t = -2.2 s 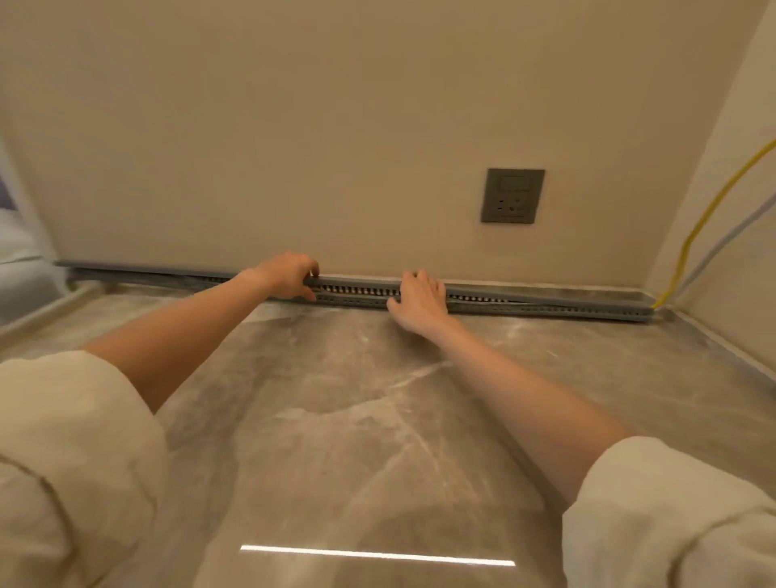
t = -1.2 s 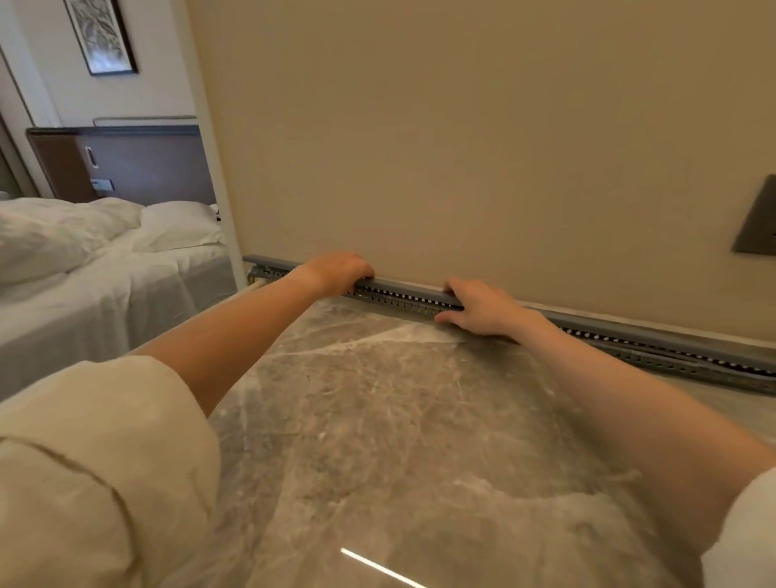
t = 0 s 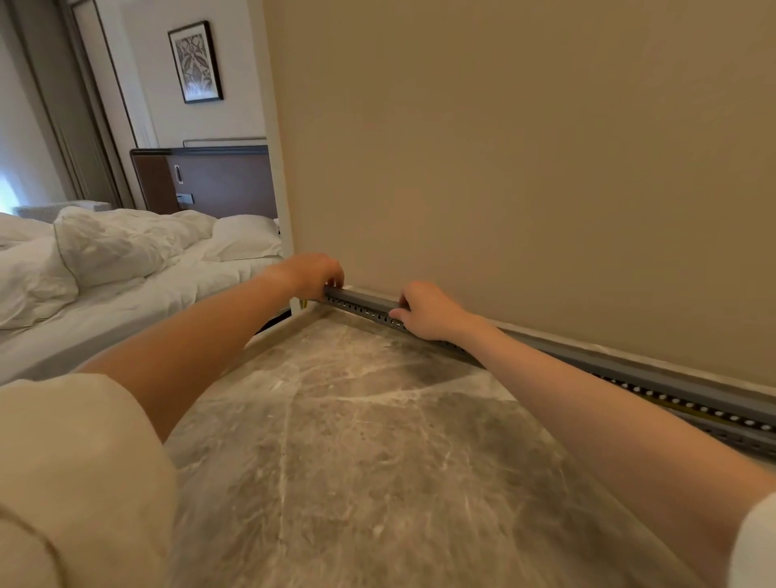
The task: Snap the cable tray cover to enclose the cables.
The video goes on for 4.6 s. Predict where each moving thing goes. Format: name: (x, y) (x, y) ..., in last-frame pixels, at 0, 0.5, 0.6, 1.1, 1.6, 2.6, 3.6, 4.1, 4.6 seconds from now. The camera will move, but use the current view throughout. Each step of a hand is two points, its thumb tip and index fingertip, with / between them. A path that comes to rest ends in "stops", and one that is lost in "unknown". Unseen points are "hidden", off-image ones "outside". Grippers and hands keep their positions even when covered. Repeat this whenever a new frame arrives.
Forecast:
gray slotted cable tray with cover: (594, 370) (590, 365) (588, 366) (559, 360) (527, 353) (531, 347) (507, 348) (535, 343) (533, 352)
left hand: (324, 291)/(338, 285) (326, 283)/(341, 284) (321, 292)/(342, 287) (322, 292)/(335, 294) (325, 298)/(335, 298) (329, 300)/(325, 294) (319, 298)/(314, 299) (305, 285)/(315, 277) (298, 295)/(305, 294)
right hand: (392, 311)/(415, 324) (400, 302)/(414, 307) (398, 306)/(413, 308) (370, 320)/(384, 305) (361, 316)/(361, 304) (362, 313)/(361, 308) (334, 305)/(336, 303) (335, 297)/(338, 293) (333, 306)/(333, 304)

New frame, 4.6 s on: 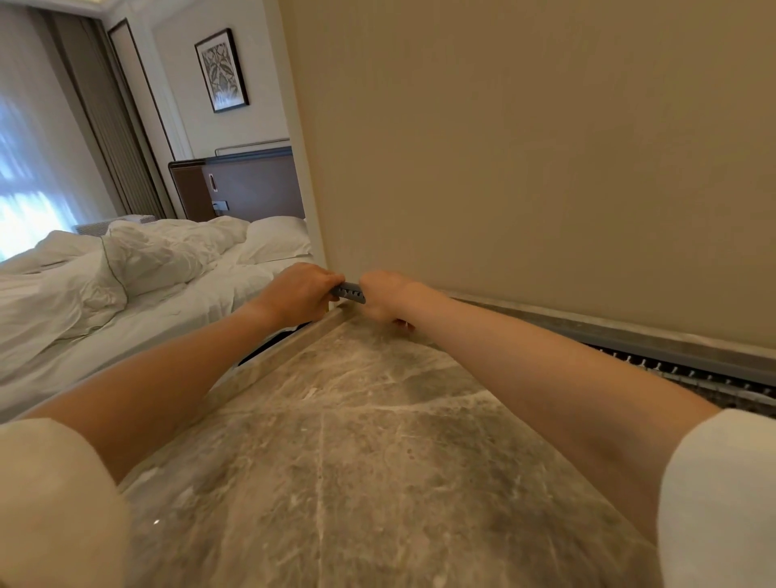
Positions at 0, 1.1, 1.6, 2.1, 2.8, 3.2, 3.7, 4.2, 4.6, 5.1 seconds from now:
gray slotted cable tray with cover: (606, 344) outside outside outside outside outside (771, 373) (727, 360) (767, 341) (753, 344)
left hand: (329, 291)/(337, 289) (634, 392)/(606, 351) (737, 416)/(685, 381) (734, 407)/(696, 381) (719, 366)/(690, 340) outside outside outside outside outside
right hand: (367, 302)/(368, 299) outside outside outside outside outside unknown

